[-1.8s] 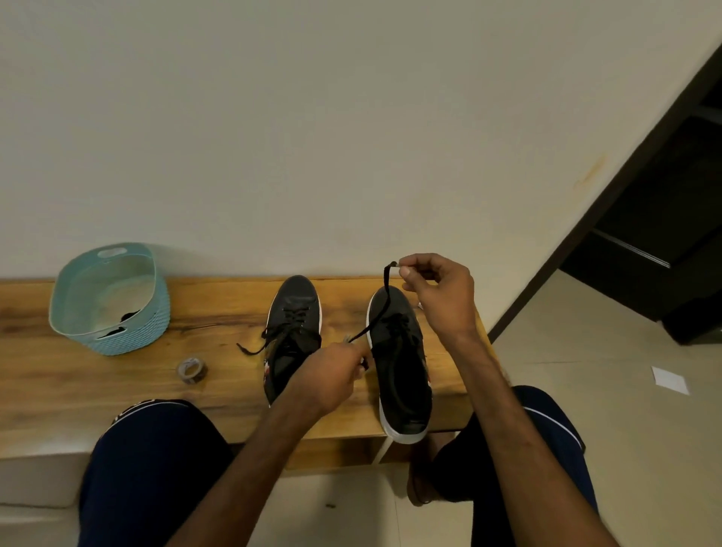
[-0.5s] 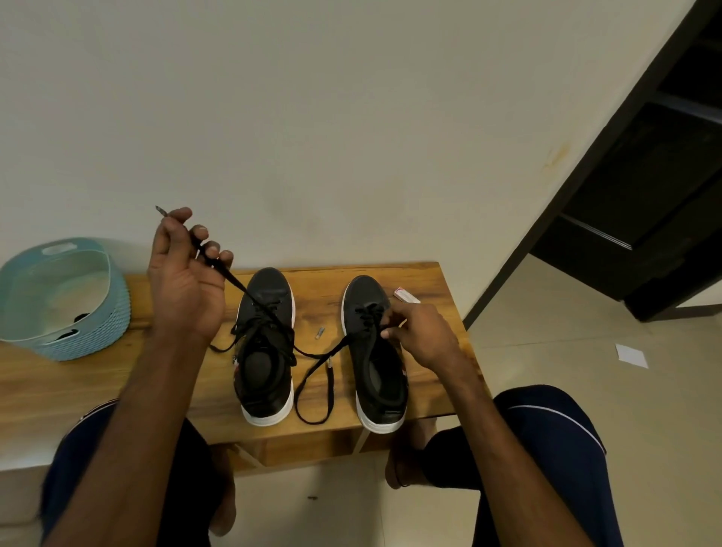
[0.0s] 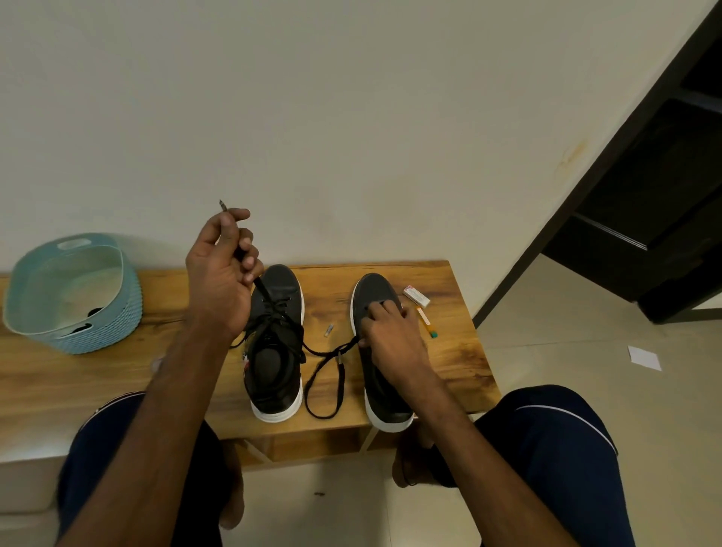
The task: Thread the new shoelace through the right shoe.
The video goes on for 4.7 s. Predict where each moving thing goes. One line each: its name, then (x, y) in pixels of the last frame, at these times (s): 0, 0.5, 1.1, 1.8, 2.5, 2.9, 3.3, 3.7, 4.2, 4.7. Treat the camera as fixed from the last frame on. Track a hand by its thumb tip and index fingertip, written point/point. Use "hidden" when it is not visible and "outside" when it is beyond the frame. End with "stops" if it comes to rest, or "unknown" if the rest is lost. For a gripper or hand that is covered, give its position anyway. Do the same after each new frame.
black sneaker (right foot): (380, 352) (370, 359) (373, 360) (373, 360) (373, 360) (370, 361) (368, 360) (364, 357) (386, 366) (386, 366)
black shoelace: (316, 354) (324, 357) (374, 339) (374, 329) (373, 328) (370, 325) (370, 329) (373, 329) (362, 332) (372, 335)
left hand: (227, 218)/(247, 217) (298, 250)/(317, 252) (382, 337)/(381, 334) (389, 339)/(385, 335) (391, 337)/(386, 332) (386, 337)/(384, 335) (376, 341)/(378, 339) (377, 345)/(367, 325) (328, 318)/(319, 303) (328, 361)/(319, 370)
right hand: (362, 338)/(359, 323) (367, 350)/(377, 320) (391, 343)/(390, 337) (390, 344)/(390, 336) (391, 343)/(391, 333) (398, 344)/(391, 341) (384, 342)/(385, 341) (405, 336)/(396, 337) (403, 331)/(400, 324) (489, 279)/(484, 283)

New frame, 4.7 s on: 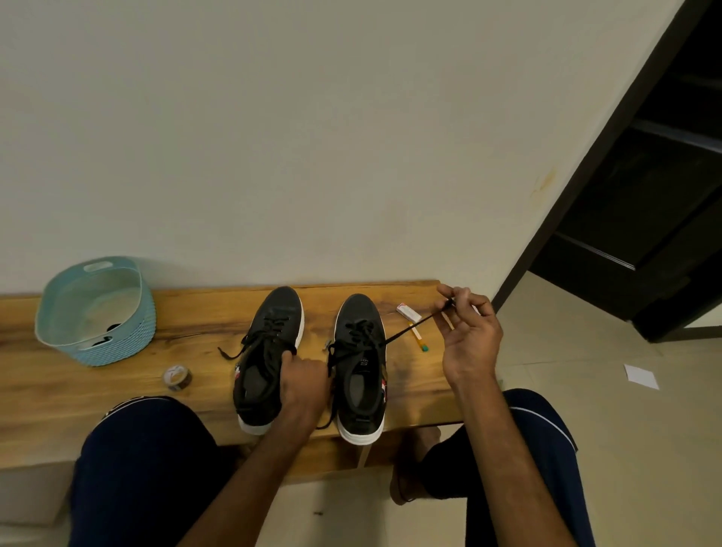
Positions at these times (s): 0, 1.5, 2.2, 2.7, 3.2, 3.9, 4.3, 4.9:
black shoelace: (363, 344) (387, 349) (399, 355) (424, 283) (416, 288) (393, 336) (388, 357) (389, 358)
left hand: (325, 371)/(316, 380) (276, 307)/(284, 327) (341, 243)/(346, 276) (408, 114)/(434, 96) (415, 107)/(413, 96) (392, 222)/(377, 230) (381, 307)/(368, 309) (384, 309)/(372, 313)
right hand: (463, 291)/(459, 294) (501, 294)/(495, 293) (446, 255)/(451, 268) (488, 58)/(474, 27) (448, 88)/(455, 80) (398, 217)/(393, 213) (387, 305)/(378, 311) (400, 324)/(389, 315)

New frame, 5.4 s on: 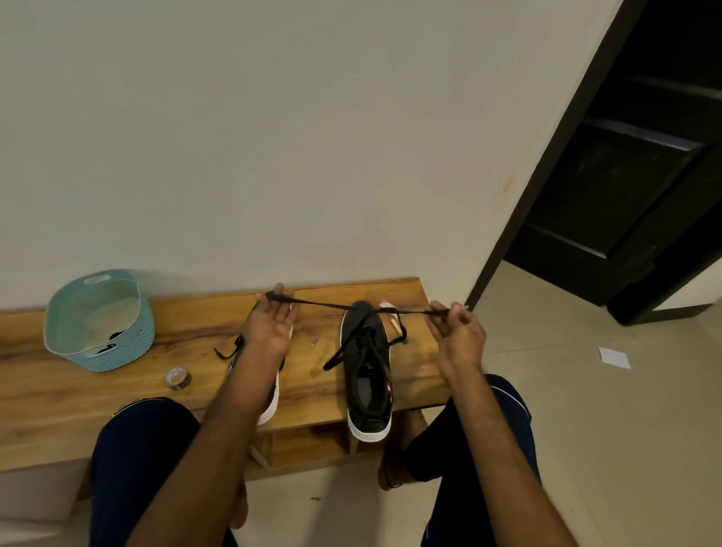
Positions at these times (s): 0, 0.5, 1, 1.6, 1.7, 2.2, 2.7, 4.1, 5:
black shoelace: (367, 323) (364, 349) (364, 340) (362, 344) (361, 341) (361, 348) (357, 333) stops
left hand: (259, 294)/(275, 293) (344, 370)/(341, 352) (321, 344)/(321, 363) (343, 359)/(342, 343) (352, 356)/(352, 344) (340, 357)/(339, 363) (340, 334)/(350, 345) (364, 335)/(353, 317) (359, 341)/(352, 337)
right hand: (456, 308)/(453, 305) (382, 361)/(387, 355) (397, 344)/(399, 348) (376, 357)/(376, 352) (377, 354)/(379, 356) (393, 359)/(397, 372) (396, 318)/(389, 333) (369, 334)/(364, 334) (367, 336)/(361, 342)

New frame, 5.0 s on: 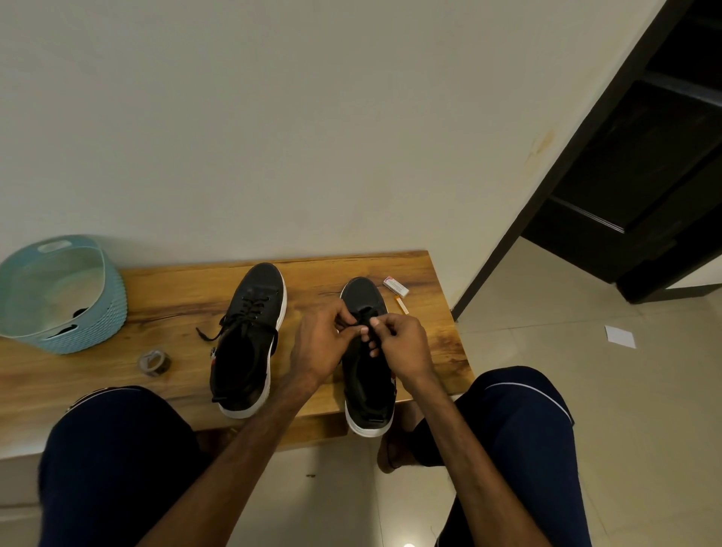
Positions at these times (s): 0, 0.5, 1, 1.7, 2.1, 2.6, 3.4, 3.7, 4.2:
black sneaker (right foot): (368, 356) (368, 356) (368, 356) (368, 356) (368, 356) (368, 356) (360, 353) (347, 336) (324, 323)
black shoelace: (367, 323) (366, 322) (361, 324) (366, 321) (366, 337) (366, 341) (315, 302) stops
left hand: (363, 328)/(355, 324) (360, 320)/(349, 321) (358, 313)/(346, 320) (327, 307)/(331, 316) (298, 320)/(302, 330) (291, 310)/(293, 318) (300, 344)/(316, 312) (304, 340)/(311, 335) (272, 305)/(275, 316)
right hand: (372, 323)/(365, 329) (374, 328)/(383, 317) (364, 323)/(362, 318) (419, 310)/(414, 308) (446, 350)/(445, 352) (444, 363)/(446, 365) (378, 361)/(380, 334) (363, 343)/(367, 319) (338, 329)/(343, 306)

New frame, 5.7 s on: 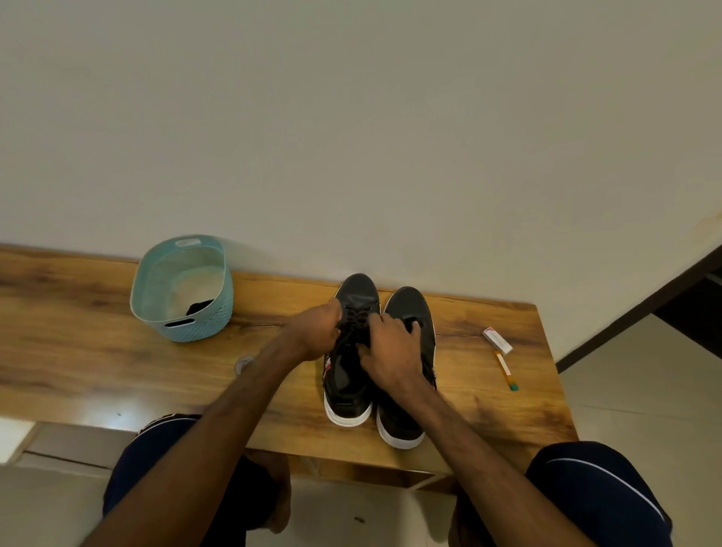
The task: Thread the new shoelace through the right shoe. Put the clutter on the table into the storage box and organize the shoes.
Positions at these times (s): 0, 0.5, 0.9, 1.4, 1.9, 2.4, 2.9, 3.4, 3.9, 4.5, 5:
black sneaker (right foot): (407, 368) (407, 368) (407, 368) (407, 368) (407, 368) (407, 368) (407, 368) (407, 368) (404, 355) (406, 340) (406, 340)
black sneaker (left foot): (351, 350) (350, 350) (352, 346) (365, 346) (365, 346) (365, 346) (365, 346) (365, 346) (350, 352) (349, 335) (349, 335)
white eraser: (498, 339) (498, 339) (498, 339) (498, 339) (498, 339) (495, 337) (492, 363) (500, 388) (500, 388) (500, 388) (486, 381)
short orange pencil with green cap: (507, 371) (507, 371) (507, 371) (507, 371) (507, 371) (507, 371) (507, 371) (507, 371) (507, 371) (478, 392) hidden
left hand: (338, 327)/(336, 320) (335, 301)/(347, 286) (334, 295)/(332, 283) (394, 344)/(402, 329) (392, 322)/(403, 309) (464, 419)/(472, 404) (448, 413)/(461, 395) (391, 364)/(385, 341) (364, 389)/(345, 380) (442, 383)/(441, 356) (453, 378)/(446, 358)
right hand: (361, 342)/(367, 329) (370, 309)/(373, 316) (402, 301)/(392, 280) (420, 377)/(424, 367) (424, 335)/(408, 319) (497, 362)/(497, 337) (482, 399)/(484, 366) (411, 409)/(427, 366) (402, 421)/(409, 368) (487, 402)/(482, 394) (481, 389)/(489, 364)

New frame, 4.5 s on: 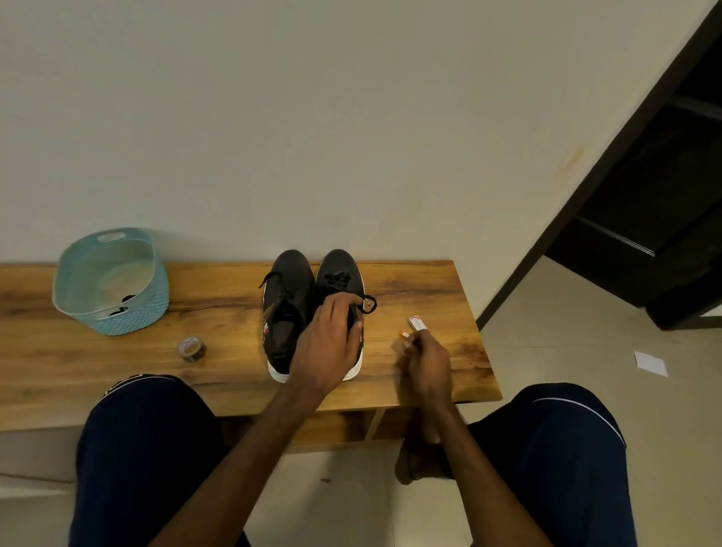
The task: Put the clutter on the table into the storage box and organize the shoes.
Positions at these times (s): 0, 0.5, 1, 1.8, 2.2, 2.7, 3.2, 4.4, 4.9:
small tape roll: (192, 348) (192, 348) (192, 348) hidden hidden (190, 346) (107, 261) (109, 293) (109, 293)
left hand: (362, 322)/(360, 299) (375, 320)/(370, 306) (318, 280)/(313, 269) unknown
right hand: (412, 341)/(407, 335) (409, 334)/(414, 312) (404, 297)/(402, 284) (133, 275)/(133, 274) (125, 251)/(123, 250) (176, 367)/(187, 338) (110, 275)/(108, 255) (409, 357)/(420, 332) (412, 356)/(423, 351)

